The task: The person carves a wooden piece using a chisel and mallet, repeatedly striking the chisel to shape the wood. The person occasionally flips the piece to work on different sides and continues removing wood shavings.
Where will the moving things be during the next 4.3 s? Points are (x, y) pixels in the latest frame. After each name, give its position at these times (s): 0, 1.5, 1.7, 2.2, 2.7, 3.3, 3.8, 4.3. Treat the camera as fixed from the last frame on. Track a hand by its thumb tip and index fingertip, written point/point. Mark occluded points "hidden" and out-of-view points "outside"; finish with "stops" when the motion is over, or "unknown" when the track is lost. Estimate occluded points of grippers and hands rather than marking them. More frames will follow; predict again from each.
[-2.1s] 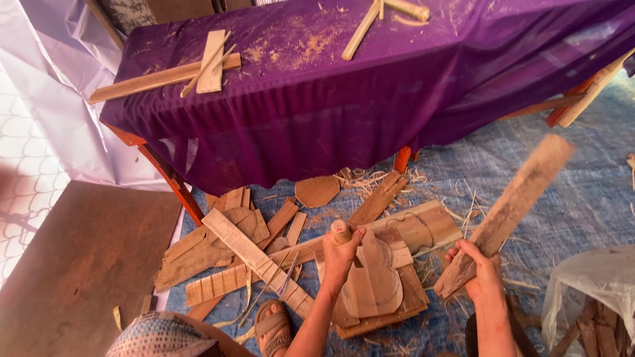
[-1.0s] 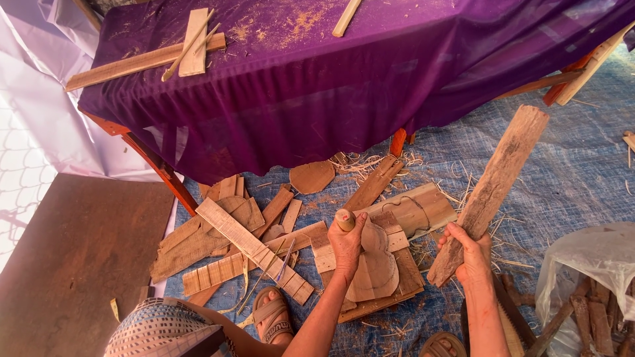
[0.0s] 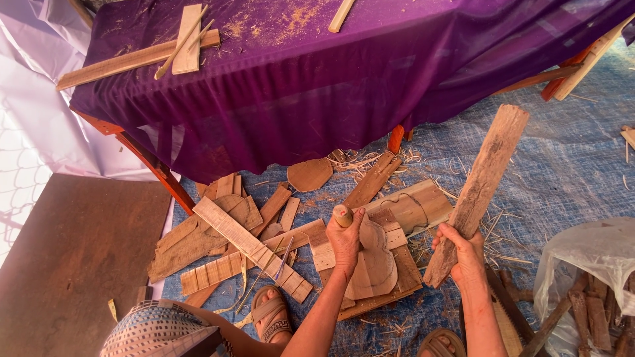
wooden-handled chisel: (343, 221) (348, 220) (355, 220) (361, 222) (360, 221) (360, 224) stops
long rough wooden mallet stick: (478, 194) (468, 196) (452, 193) (403, 191) (389, 202) (394, 187) (393, 202) (388, 204)
left hand: (366, 208)/(356, 219) (371, 206)/(360, 218) (374, 210)/(362, 221) (376, 211)/(369, 220) (373, 212)/(371, 212) (376, 215)/(367, 222) (376, 217)/(369, 222) (378, 219)/(373, 224)
right hand: (440, 224)/(449, 225) (433, 226)/(442, 227) (438, 214)/(441, 221) (437, 235)/(438, 201) (427, 238)/(433, 215) (429, 227)/(437, 216) (431, 242)/(439, 228) (431, 248)/(434, 238)

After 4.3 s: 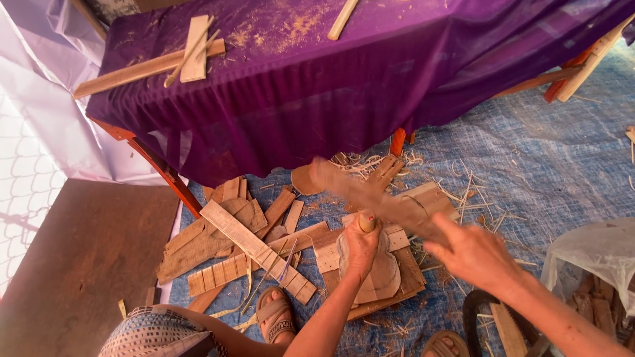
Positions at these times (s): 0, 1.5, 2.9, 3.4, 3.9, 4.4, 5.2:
wooden-handled chisel: (366, 228) (365, 230) (366, 233) (366, 237) (362, 236) (363, 237) (353, 233)
long rough wooden mallet stick: (387, 205) (391, 200) (411, 190) (391, 217) (394, 200) (382, 223) (397, 197)
left hand: (380, 221)/(374, 226) (379, 222)/(374, 228) (383, 231)/(374, 235) (385, 233)/(376, 235) (380, 232)/(373, 235) (379, 238)/(373, 238) (374, 231)/(365, 237)
right hand: (430, 248)/(433, 237) (427, 251)/(433, 234) (445, 239)/(446, 223) (433, 259)/(432, 245) (435, 254)/(438, 227) (436, 262)/(430, 246) (432, 247)/(435, 233)

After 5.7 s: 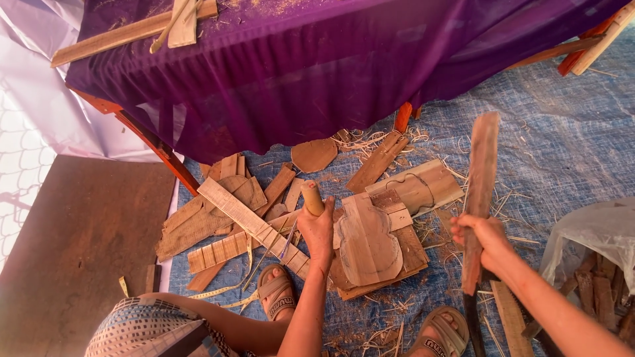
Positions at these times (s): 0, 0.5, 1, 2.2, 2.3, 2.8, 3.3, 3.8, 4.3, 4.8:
wooden-handled chisel: (316, 209) (325, 246) (314, 214) (352, 195) (353, 195) (357, 192) (363, 194) (365, 200) (367, 200) (371, 207)
long rough wooden mallet stick: (479, 201) (424, 237) (429, 228) (434, 225) (434, 225) (434, 227) (430, 208) (400, 168) (421, 142) (395, 197)
left hand: (332, 201)/(327, 210) (340, 236)/(332, 238) (327, 199)/(323, 206) (368, 184)/(361, 198) (369, 184)/(362, 198) (374, 184)/(366, 191) (379, 187)/(369, 199) (381, 197)/(374, 201) (382, 197)/(374, 201) (389, 205)/(382, 207)
right hand: (457, 224)/(459, 219) (402, 248)/(410, 246) (408, 238)/(412, 237) (415, 239)/(415, 236) (414, 238)/(415, 237) (414, 240)/(416, 240) (421, 236)/(429, 217) (439, 213)/(442, 196) (430, 206)/(443, 188) (442, 235)/(434, 221)

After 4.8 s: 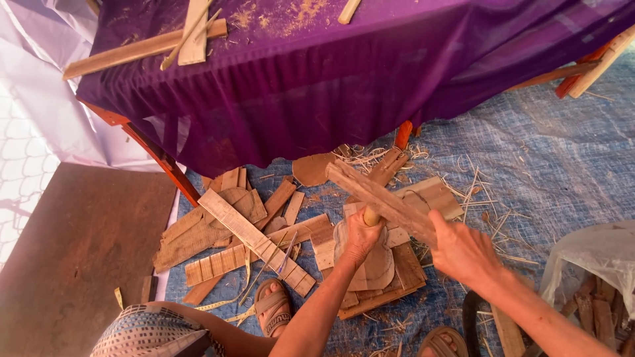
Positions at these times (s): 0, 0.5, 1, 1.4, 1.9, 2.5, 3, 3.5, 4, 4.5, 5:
long rough wooden mallet stick: (394, 210) (436, 230) (434, 235) (442, 238) (451, 242) (442, 236) (428, 233) (405, 232) (407, 233) (405, 226) (400, 235)
left hand: (388, 218)/(381, 220) (384, 214)/(373, 220) (383, 214)/(374, 220) (384, 215)/(372, 222) (384, 215)/(373, 222) (384, 218)/(375, 222) (385, 219)/(377, 223) (385, 222)/(380, 225) (385, 224)/(377, 228) (385, 222)/(377, 227) (381, 225)/(368, 233)
right hand: (441, 249)/(433, 235) (430, 250)/(415, 239) (444, 241)/(413, 253) (458, 224)/(421, 241) (461, 220)/(429, 241) (430, 248)/(431, 236) (423, 258)/(435, 232) (413, 264)/(423, 241) (417, 264)/(426, 239) (410, 260)/(420, 230) (416, 271)/(420, 244)

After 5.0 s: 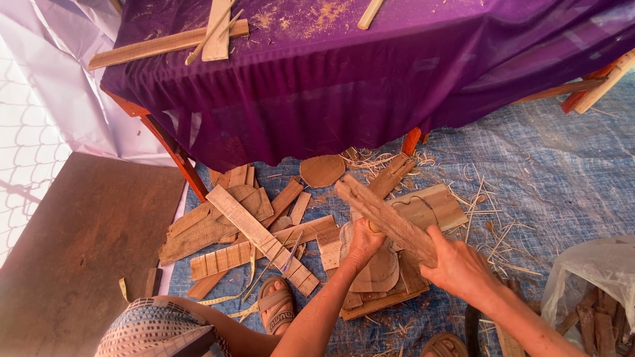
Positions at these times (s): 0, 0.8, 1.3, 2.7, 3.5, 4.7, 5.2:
wooden-handled chisel: (374, 228) (373, 224) (372, 225) (369, 226) (370, 228) (372, 226) (359, 213)
long rough wooden mallet stick: (409, 236) (415, 220) (406, 230) (402, 231) (403, 232) (408, 228) (447, 203)
left hand: (389, 226)/(375, 234) (387, 223)/(381, 227) (388, 222)/(381, 228) (387, 223)/(379, 228) (388, 225)/(383, 232) (387, 225)/(380, 228) (377, 209)/(365, 216)
right hand: (424, 271)/(429, 245) (419, 253)/(435, 231) (418, 265)/(425, 249) (419, 264)/(427, 248) (425, 266)/(430, 242) (427, 264)/(427, 241) (439, 235)/(455, 216)

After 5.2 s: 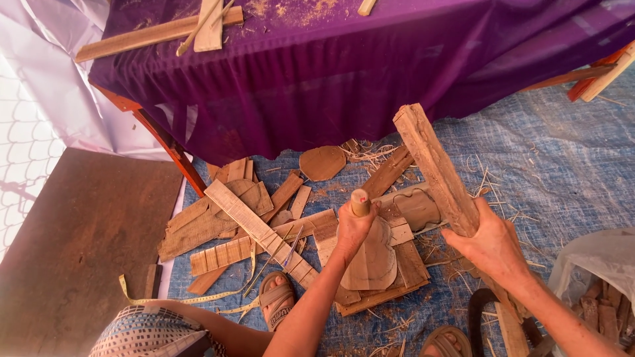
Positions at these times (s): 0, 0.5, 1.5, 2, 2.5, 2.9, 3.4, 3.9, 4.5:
wooden-handled chisel: (360, 208) (354, 261) (317, 239) (328, 247) (338, 224) (329, 214) (327, 219) (326, 216) (330, 213)
long rough wooden mallet stick: (451, 198) (453, 204) (459, 236) (428, 251) (446, 216) (489, 189) (517, 173) (503, 199) (496, 222)
violin-shaped wooden workpiece: (367, 249) (367, 249) (367, 249) (370, 244) (391, 220) (394, 223) (389, 229) (390, 237) (392, 234)
left hand: (378, 204)/(366, 212) (347, 257)/(364, 236) (331, 233)/(323, 228) (340, 244)/(334, 244) (361, 222)/(345, 217) (359, 225)/(357, 202) (360, 233)/(361, 201) (357, 228)/(356, 198) (357, 216)/(350, 201)
right hand: (444, 232)/(460, 212) (449, 236)/(467, 224) (451, 256)/(467, 248) (408, 252)/(413, 248) (425, 230)/(426, 223) (456, 237)/(457, 223) (472, 248)/(471, 229) (486, 233)/(467, 222) (496, 206)/(465, 214)

